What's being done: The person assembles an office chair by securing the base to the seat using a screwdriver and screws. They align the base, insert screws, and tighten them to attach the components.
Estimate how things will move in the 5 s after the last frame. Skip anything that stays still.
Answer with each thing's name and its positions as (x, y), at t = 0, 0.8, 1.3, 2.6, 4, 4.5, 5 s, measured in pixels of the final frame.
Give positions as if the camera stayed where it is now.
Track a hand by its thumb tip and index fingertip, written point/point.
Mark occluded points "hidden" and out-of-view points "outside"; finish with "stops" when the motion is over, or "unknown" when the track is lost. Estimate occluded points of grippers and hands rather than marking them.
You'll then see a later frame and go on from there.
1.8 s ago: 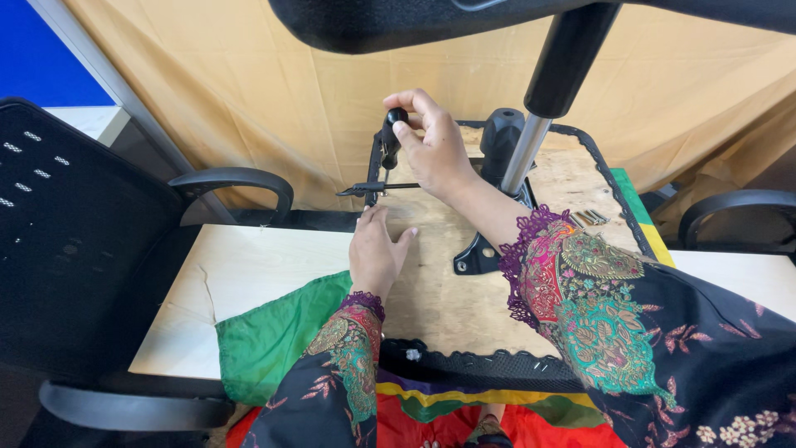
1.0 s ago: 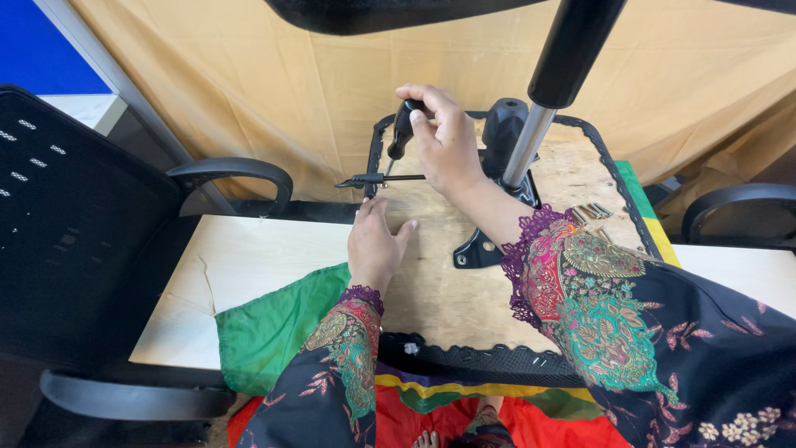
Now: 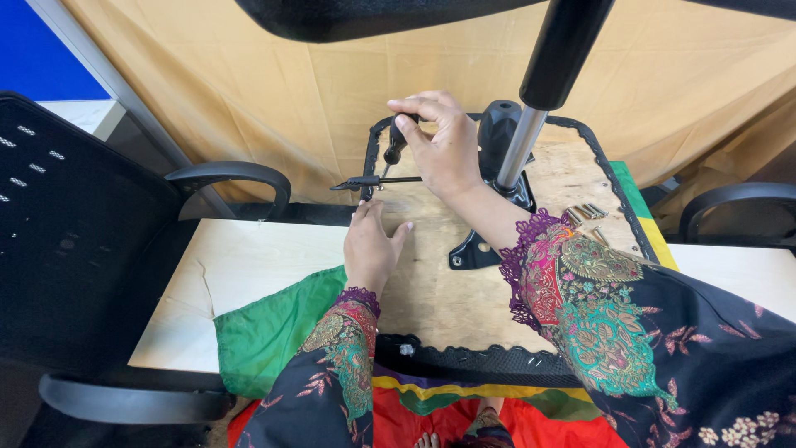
right hand: (403, 123)/(396, 100) (409, 119)/(396, 95) (396, 124)/(387, 101) (381, 141)/(396, 111) (380, 133)/(378, 114) (402, 130)/(383, 119) (401, 136)/(398, 98)

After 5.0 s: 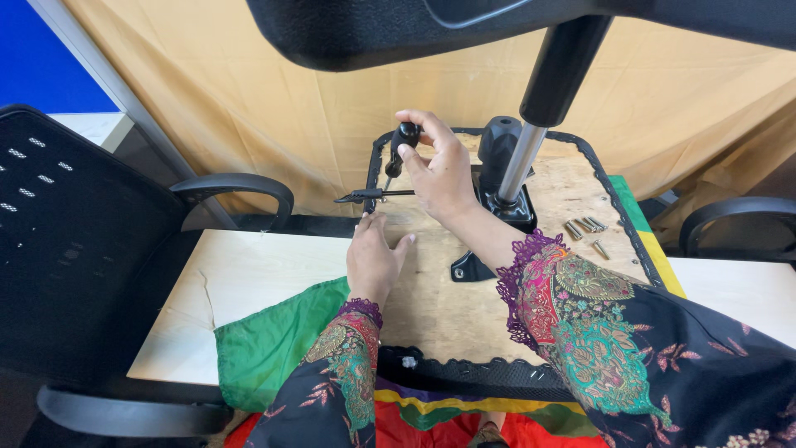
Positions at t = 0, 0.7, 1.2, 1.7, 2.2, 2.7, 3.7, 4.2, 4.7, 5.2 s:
right hand: (402, 151)/(398, 115) (396, 142)/(391, 123) (396, 148)/(386, 125) (385, 151)/(386, 128) (397, 150)/(390, 128) (404, 151)/(396, 125) (402, 146)/(393, 121) (399, 148)/(391, 124) (390, 155)/(392, 129) (408, 148)/(400, 123)

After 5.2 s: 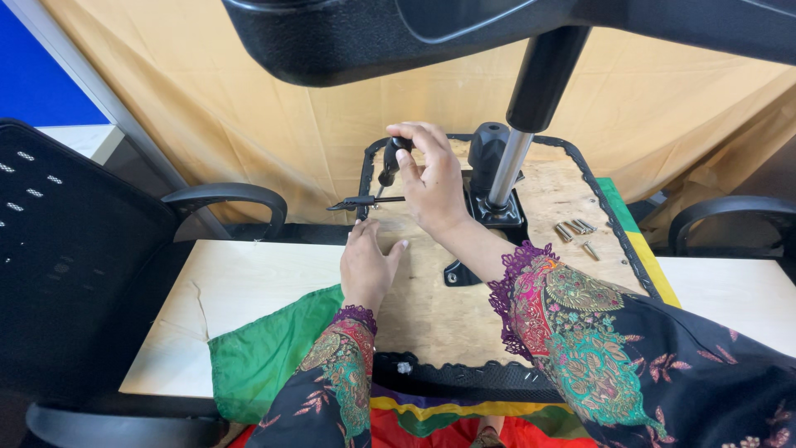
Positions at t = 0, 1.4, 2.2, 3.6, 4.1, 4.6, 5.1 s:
right hand: (400, 153)/(391, 129) (381, 160)/(374, 145) (389, 160)/(382, 143) (390, 159)/(390, 142) (393, 157)/(388, 133) (388, 164)/(378, 145) (386, 166)/(383, 146)

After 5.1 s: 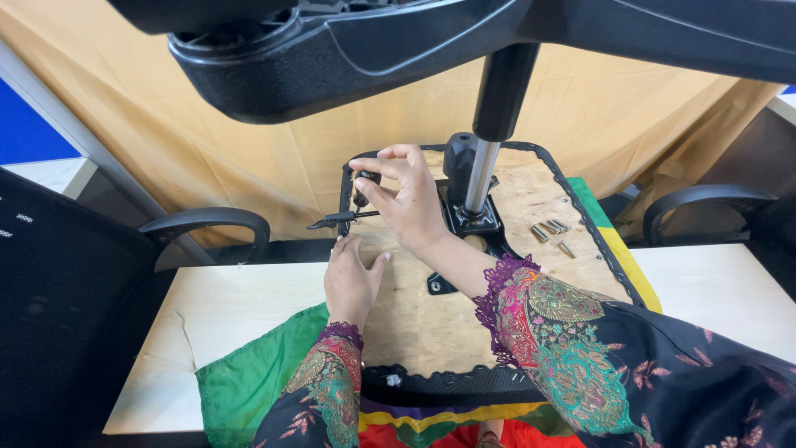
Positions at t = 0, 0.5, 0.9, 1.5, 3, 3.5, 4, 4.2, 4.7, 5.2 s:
right hand: (360, 183)/(355, 164) (378, 176)/(366, 152) (364, 181)/(360, 162) (365, 183)/(366, 163) (371, 182)/(365, 154) (389, 178)/(380, 146) (380, 173)/(372, 150) (383, 175)/(375, 146) (376, 180)/(368, 154) (377, 181)/(375, 151)

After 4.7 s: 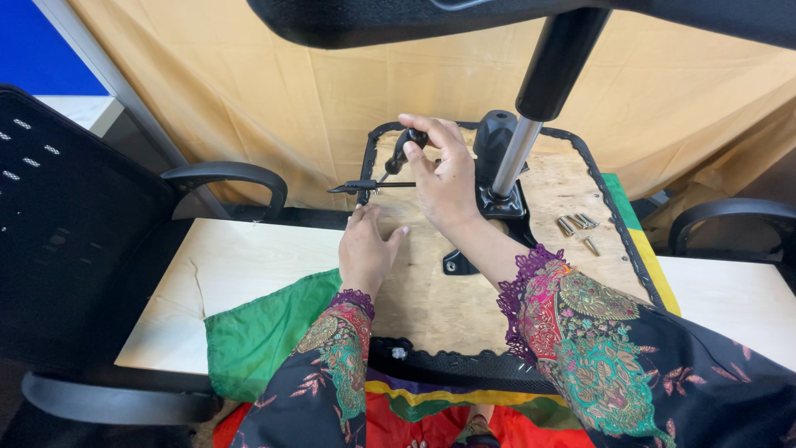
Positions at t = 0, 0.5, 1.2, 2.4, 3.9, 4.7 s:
black-handled screwdriver: (397, 162) (403, 162) (388, 159) (394, 160) (495, 189) (607, 243)
right hand: (409, 149)/(404, 120) (409, 150)/(412, 118) (390, 142)/(392, 116) (406, 144)/(397, 119) (523, 223)/(547, 214) (625, 269)/(647, 275)

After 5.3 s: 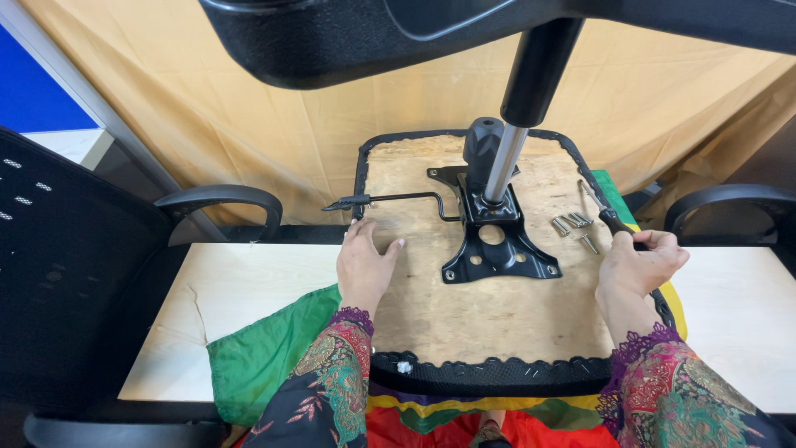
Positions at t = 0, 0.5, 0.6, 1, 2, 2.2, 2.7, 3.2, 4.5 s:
left hand: (400, 243)/(372, 222) (398, 242)/(373, 223) (398, 242)/(373, 223) (398, 241)/(373, 222) (393, 239)/(366, 219) (385, 228)/(364, 218) (378, 218)/(361, 208) (384, 199)/(376, 207) (360, 204)/(354, 198)
right hand: (626, 237)/(638, 239) (599, 242)/(614, 236) (598, 242)/(612, 236) (598, 240)/(612, 235) (524, 226)/(525, 214) (493, 242)/(502, 221) (479, 249)/(488, 233) (480, 249)/(484, 241) (471, 223)/(499, 192)

